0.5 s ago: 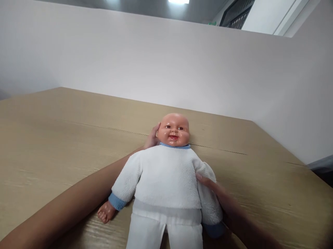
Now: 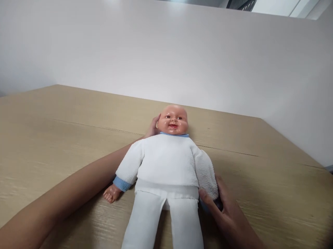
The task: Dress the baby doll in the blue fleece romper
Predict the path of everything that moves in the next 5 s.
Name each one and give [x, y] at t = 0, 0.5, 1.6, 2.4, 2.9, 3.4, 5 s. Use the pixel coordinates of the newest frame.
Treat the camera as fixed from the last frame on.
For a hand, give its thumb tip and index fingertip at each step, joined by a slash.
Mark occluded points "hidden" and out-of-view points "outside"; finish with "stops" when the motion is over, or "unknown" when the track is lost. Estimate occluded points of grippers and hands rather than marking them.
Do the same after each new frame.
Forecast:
baby doll in white outfit: [168, 174] [168, 165] [168, 163] [167, 163] [167, 163] [167, 163] [166, 159]
left hand: [161, 112]/[178, 116] [162, 112]/[175, 119] [168, 116]/[175, 124] [168, 116]/[174, 124] [169, 116]/[176, 124] [169, 116]/[176, 124] outside/[77, 242]

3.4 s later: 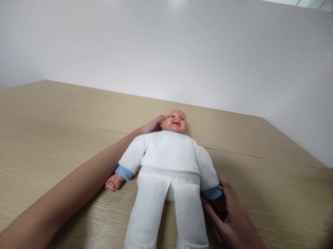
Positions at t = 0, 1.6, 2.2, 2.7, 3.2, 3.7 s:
left hand: [171, 114]/[178, 123] outside outside unknown

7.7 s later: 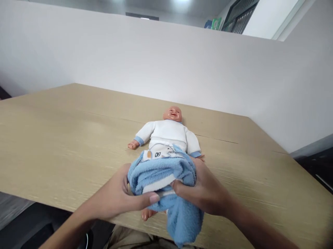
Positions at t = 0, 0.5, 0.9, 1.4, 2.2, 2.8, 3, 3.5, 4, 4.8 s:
blue fleece romper: [169, 183] [164, 183] [167, 168] [164, 190] [162, 188] [165, 165] [165, 166] [170, 171] stops
left hand: [156, 193]/[158, 177] [157, 175]/[156, 177] [156, 161]/[156, 158] [154, 187]/[153, 184] [152, 186]/[151, 169] [146, 162]/[149, 151] [145, 165]/[147, 146] [163, 155]/[165, 141] [170, 162]/[171, 145] [178, 162]/[186, 159]
right hand: [172, 183]/[174, 178] [167, 178]/[164, 171] [169, 162]/[168, 155] [163, 184]/[166, 181] [164, 187]/[161, 171] [164, 171]/[163, 150] [171, 167]/[168, 151] [185, 154]/[184, 154] [182, 168]/[177, 162] [191, 178]/[182, 174]

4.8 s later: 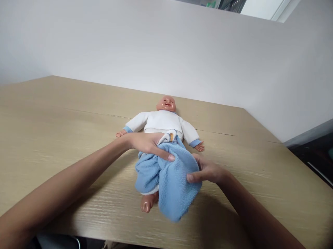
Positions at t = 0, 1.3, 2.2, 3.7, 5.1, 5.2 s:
blue fleece romper: [166, 172] [166, 166] [164, 162] [167, 189] [168, 173] [167, 173]
left hand: [172, 162]/[182, 157] [154, 181]/[185, 162] [162, 156]/[169, 153] [163, 189]/[174, 164] [163, 184]/[166, 168] [162, 189]/[166, 167]
right hand: [189, 179]/[178, 173] [188, 171]/[177, 167] [177, 150]/[169, 146] [181, 200]/[180, 188] [181, 184]/[179, 167] [184, 192]/[181, 166]

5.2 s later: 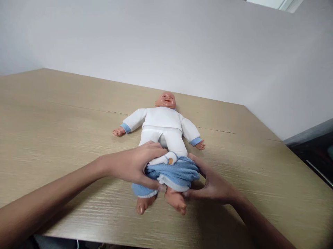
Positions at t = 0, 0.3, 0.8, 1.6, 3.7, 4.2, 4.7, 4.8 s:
baby doll in white outfit: [162, 127] [162, 127] [162, 127] [162, 127] [163, 133] [163, 135] stops
blue fleece romper: [166, 173] [165, 166] [160, 163] [160, 151] [164, 152] [160, 155] [158, 157] [158, 157]
left hand: [161, 190]/[165, 166] [160, 171]/[159, 155] [135, 161]/[138, 153] [152, 121]/[153, 121] [139, 133]/[144, 133] [144, 134]/[148, 133] [138, 130]/[138, 134] [137, 129]/[140, 131]
right hand: [183, 193]/[181, 165] [187, 159]/[182, 150] [180, 147]/[175, 144] [179, 128]/[177, 125] [184, 133]/[170, 140] unknown

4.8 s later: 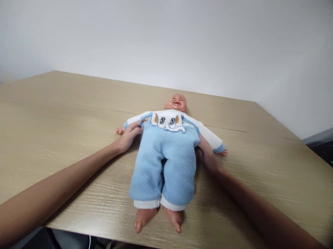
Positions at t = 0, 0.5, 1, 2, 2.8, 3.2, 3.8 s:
left hand: [144, 129]/[146, 130] [154, 121]/[151, 124] [150, 127]/[150, 128] [150, 121]/[148, 125] [144, 119]/[144, 118] [145, 121]/[146, 119] [144, 125]/[145, 120]
right hand: [192, 137]/[190, 137] [190, 133]/[191, 132] [191, 131]/[187, 134] [195, 129]/[189, 130] [152, 108]/[151, 107] [143, 122]/[140, 120] [154, 112]/[150, 105]

